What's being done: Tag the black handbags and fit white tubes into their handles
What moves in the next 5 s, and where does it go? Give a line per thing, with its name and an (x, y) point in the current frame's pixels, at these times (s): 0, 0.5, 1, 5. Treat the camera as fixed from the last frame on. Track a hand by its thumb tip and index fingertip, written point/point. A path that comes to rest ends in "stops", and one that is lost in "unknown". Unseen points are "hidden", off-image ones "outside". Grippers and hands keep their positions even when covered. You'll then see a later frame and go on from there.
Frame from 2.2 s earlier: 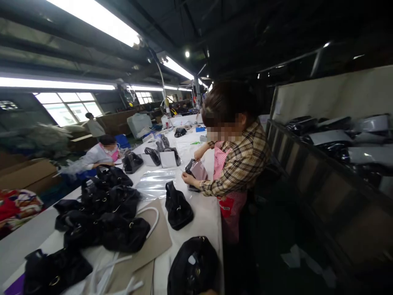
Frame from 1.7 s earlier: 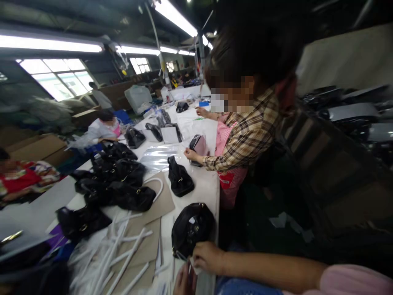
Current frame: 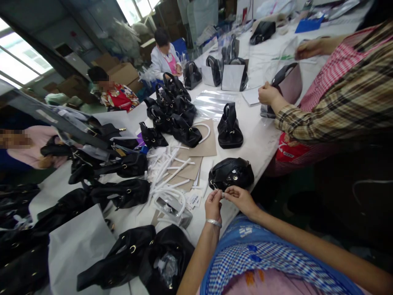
left hand: (221, 191)/(219, 190) (222, 195)/(221, 190) (225, 199)/(223, 191) unknown
right hand: (224, 194)/(225, 193) (224, 193)/(226, 193) (227, 197)/(225, 196) (241, 185)/(239, 187)

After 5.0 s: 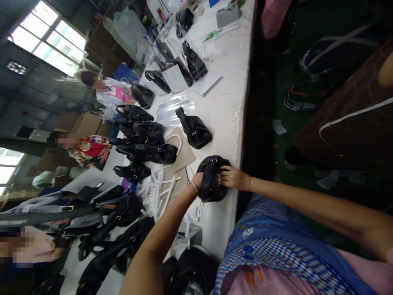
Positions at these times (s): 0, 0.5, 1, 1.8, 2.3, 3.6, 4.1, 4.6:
black handbag: (213, 178) (211, 177) (209, 176) (208, 180) (208, 182) (208, 185) (215, 180) (211, 182)
right hand: (221, 181)/(221, 183) (220, 177)/(220, 179) (213, 174)/(212, 176) (208, 174)/(210, 179) (208, 179)/(202, 180) (209, 173)/(204, 171) (206, 177)/(206, 171) (214, 173)/(216, 169)

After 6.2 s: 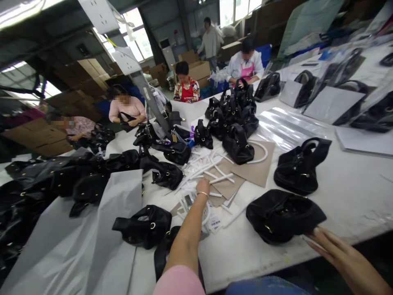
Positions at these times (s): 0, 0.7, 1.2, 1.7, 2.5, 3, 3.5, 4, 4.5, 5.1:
black handbag: (284, 216) (284, 216) (284, 216) (284, 219) (280, 219) (286, 221) (291, 219) (292, 218) (297, 216) (298, 216)
white tube: hidden (275, 208) (293, 205) (298, 203) (275, 224) (278, 225) (285, 217) (303, 213) (309, 211) (311, 219)
left hand: (209, 184)/(211, 183) (263, 213)/(261, 214) (296, 208)/(291, 206) (314, 206)/(308, 200) (315, 209)/(305, 213) (318, 203)/(307, 207) (312, 197)/(307, 205) (288, 217)/(296, 216) (305, 222)/(309, 225) (280, 218)/(294, 214)
right hand: (315, 234)/(306, 227) (324, 263)/(312, 258) (343, 252)/(333, 236) (323, 216)/(317, 198) (319, 216)/(314, 198) (329, 217)/(323, 205) (315, 212)/(302, 212) (320, 213)/(305, 201) (320, 215)/(307, 205) (344, 230)/(315, 212)

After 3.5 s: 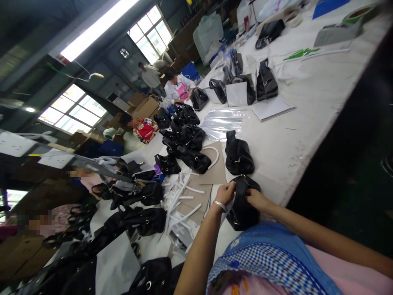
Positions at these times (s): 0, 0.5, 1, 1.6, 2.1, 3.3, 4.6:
black handbag: (243, 202) (243, 201) (246, 197) (247, 197) (247, 196) (244, 197) (279, 160)
white tube: (227, 209) (237, 198) (241, 193) (242, 200) (242, 192) hidden hidden
left hand: (235, 183)/(239, 189) (230, 207)/(234, 203) (241, 204)/(245, 204) (231, 209)/(238, 199) (244, 203)/(247, 201) (249, 199)/(251, 199) (224, 206)/(229, 205)
right hand: (237, 195)/(236, 198) (238, 194)/(233, 189) (242, 195)/(237, 190) (247, 202)/(239, 195) (245, 203)/(240, 198) (244, 187)/(239, 190) (281, 137)/(279, 134)

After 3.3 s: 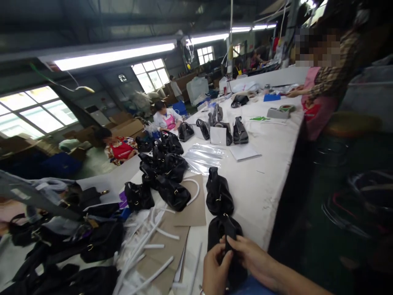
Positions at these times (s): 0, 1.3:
black handbag: (226, 246) (253, 203)
left hand: (234, 251)/(235, 250) (205, 261)/(210, 258)
right hand: (229, 235)/(223, 237) (260, 183)/(257, 178)

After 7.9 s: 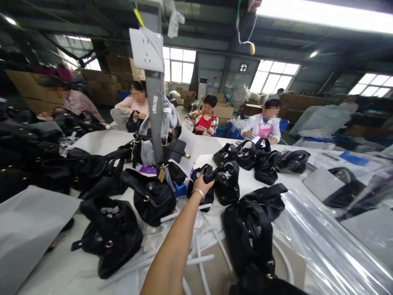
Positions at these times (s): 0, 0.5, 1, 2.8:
black handbag: (202, 185) (207, 185) outside (133, 239)
left hand: (214, 181)/(208, 176) (222, 168)/(217, 162) outside/(185, 274) unknown

